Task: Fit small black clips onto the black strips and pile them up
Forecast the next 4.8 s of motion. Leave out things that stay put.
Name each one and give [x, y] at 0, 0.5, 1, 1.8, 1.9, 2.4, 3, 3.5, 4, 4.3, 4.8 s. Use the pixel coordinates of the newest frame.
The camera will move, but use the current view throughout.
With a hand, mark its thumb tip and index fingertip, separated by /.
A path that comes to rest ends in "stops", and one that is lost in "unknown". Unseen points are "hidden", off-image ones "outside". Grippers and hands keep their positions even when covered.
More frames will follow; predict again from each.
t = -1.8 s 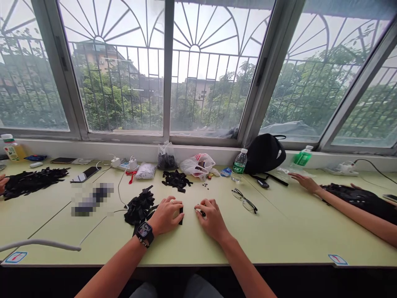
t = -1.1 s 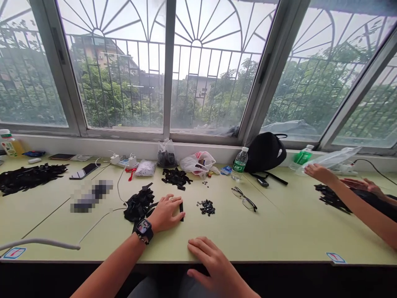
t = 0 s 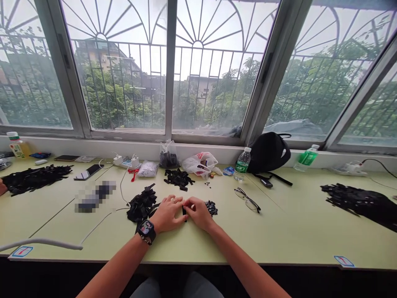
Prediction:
short black strip: [185, 213] [185, 212] [185, 212] hidden hidden hidden [183, 207] [188, 204] [187, 205] [185, 201] [183, 196]
left hand: [187, 218]/[189, 204] [186, 219]/[189, 205] [186, 219]/[190, 204] [186, 217]/[191, 202] [186, 217]/[191, 202] [185, 216]/[191, 203] [181, 210]/[186, 210] [188, 209]/[189, 204] [187, 208]/[188, 207] [187, 207]/[184, 210] [181, 201]/[180, 208]
right hand: [186, 207]/[184, 209] [186, 208]/[183, 211] [187, 208]/[185, 213] [185, 208]/[186, 216] [185, 209]/[186, 216] [185, 209]/[187, 216] [188, 213]/[185, 212] [187, 204]/[189, 204] [187, 205]/[190, 204] [185, 207]/[185, 209] [189, 210]/[189, 216]

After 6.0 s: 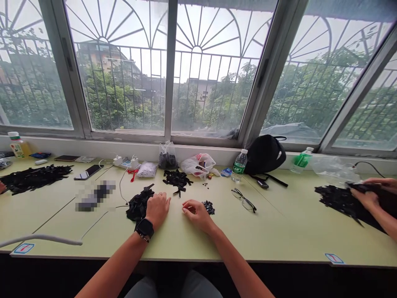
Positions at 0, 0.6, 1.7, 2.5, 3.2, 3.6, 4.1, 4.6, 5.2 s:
left hand: [170, 199]/[166, 201] [172, 198]/[167, 204] [174, 199]/[169, 206] [182, 208]/[179, 218] [182, 210]/[180, 218] [183, 212]/[180, 219] [183, 204]/[182, 211] [184, 202]/[182, 206] [185, 202]/[181, 208]
right hand: [184, 210]/[183, 212] [184, 212]/[183, 214] [185, 214]/[182, 214] [178, 220]/[177, 222] [175, 220]/[174, 228] [175, 222]/[176, 230] [181, 211]/[180, 216] [184, 205]/[182, 209] [190, 201]/[188, 205]

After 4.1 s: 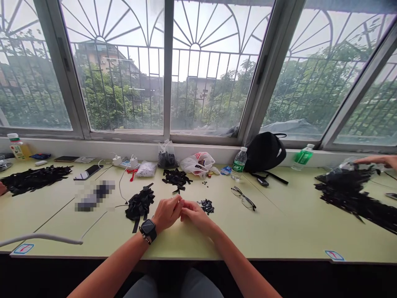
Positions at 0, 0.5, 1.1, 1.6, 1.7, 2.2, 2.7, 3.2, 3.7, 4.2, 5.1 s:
short black strip: hidden [184, 205] [186, 202] [186, 204] hidden hidden hidden hidden hidden hidden [176, 218]
right hand: [180, 210]/[179, 215] [183, 204]/[182, 208] [189, 200]/[187, 203] [188, 201]/[187, 206] [187, 202]/[187, 207] [187, 203]/[185, 208] stops

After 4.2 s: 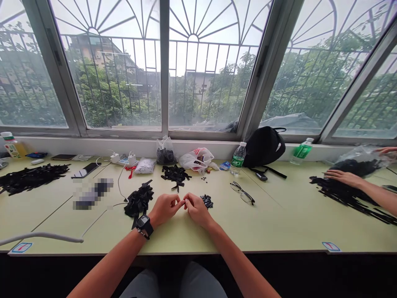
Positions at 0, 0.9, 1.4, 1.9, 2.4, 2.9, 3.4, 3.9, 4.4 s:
short black strip: hidden [176, 213] [177, 215] [178, 214] [185, 198] [182, 192] stops
right hand: [187, 201]/[184, 205] [186, 201]/[184, 205] [186, 202]/[183, 206] [185, 202]/[183, 206] [189, 196]/[187, 198] [200, 199]/[197, 198] stops

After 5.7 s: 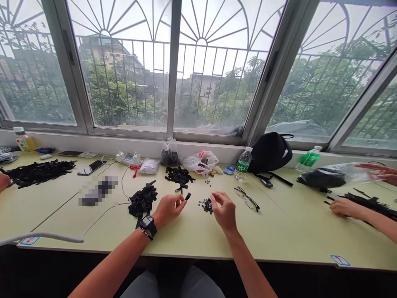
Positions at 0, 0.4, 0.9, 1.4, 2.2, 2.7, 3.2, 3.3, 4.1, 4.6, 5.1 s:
short black strip: [187, 197] [188, 196] [188, 194] [187, 203] [187, 208] [186, 209] [186, 207] [187, 207] [189, 210] [187, 211] [187, 212]
left hand: [187, 203]/[184, 208] [186, 202]/[184, 207] [183, 199]/[184, 202] [184, 200]/[184, 204] [180, 205]/[179, 209] [178, 208]/[178, 209] [179, 204]/[178, 208] [179, 205]/[179, 209] [181, 211]/[191, 210] [189, 217]/[189, 209] [190, 220]/[187, 210]
right hand: [213, 197]/[210, 196] [205, 205]/[203, 210] [204, 205]/[203, 213] [189, 208]/[188, 206] [193, 207]/[197, 215] [194, 208]/[196, 215] [194, 204]/[197, 211] [195, 204]/[198, 211] [201, 200]/[196, 199] [193, 210]/[186, 206] [191, 212]/[186, 213]

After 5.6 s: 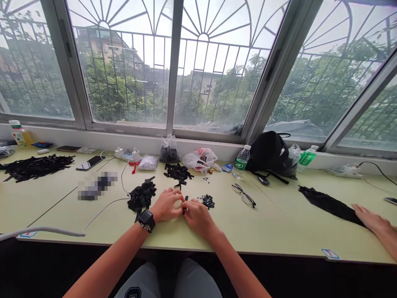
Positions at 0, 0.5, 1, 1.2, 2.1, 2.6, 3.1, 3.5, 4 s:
short black strip: [185, 204] [187, 203] [181, 191] [180, 190] [182, 188] stops
short black strip: hidden hidden hidden hidden [171, 246] [182, 200] [179, 195] stops
left hand: [182, 209]/[184, 205] [180, 201]/[185, 200] [176, 208]/[181, 205] [158, 222]/[164, 212] [167, 245]/[169, 253] [184, 199]/[182, 205] [180, 196]/[177, 200] [180, 201]/[183, 194] [179, 198]/[181, 192]
right hand: [189, 211]/[184, 214] [189, 211]/[185, 211] [182, 196]/[179, 195] [186, 197]/[180, 194] [208, 206]/[204, 203] [205, 204]/[200, 203] [207, 201]/[203, 203] [189, 203]/[187, 206] [188, 194]/[185, 193]

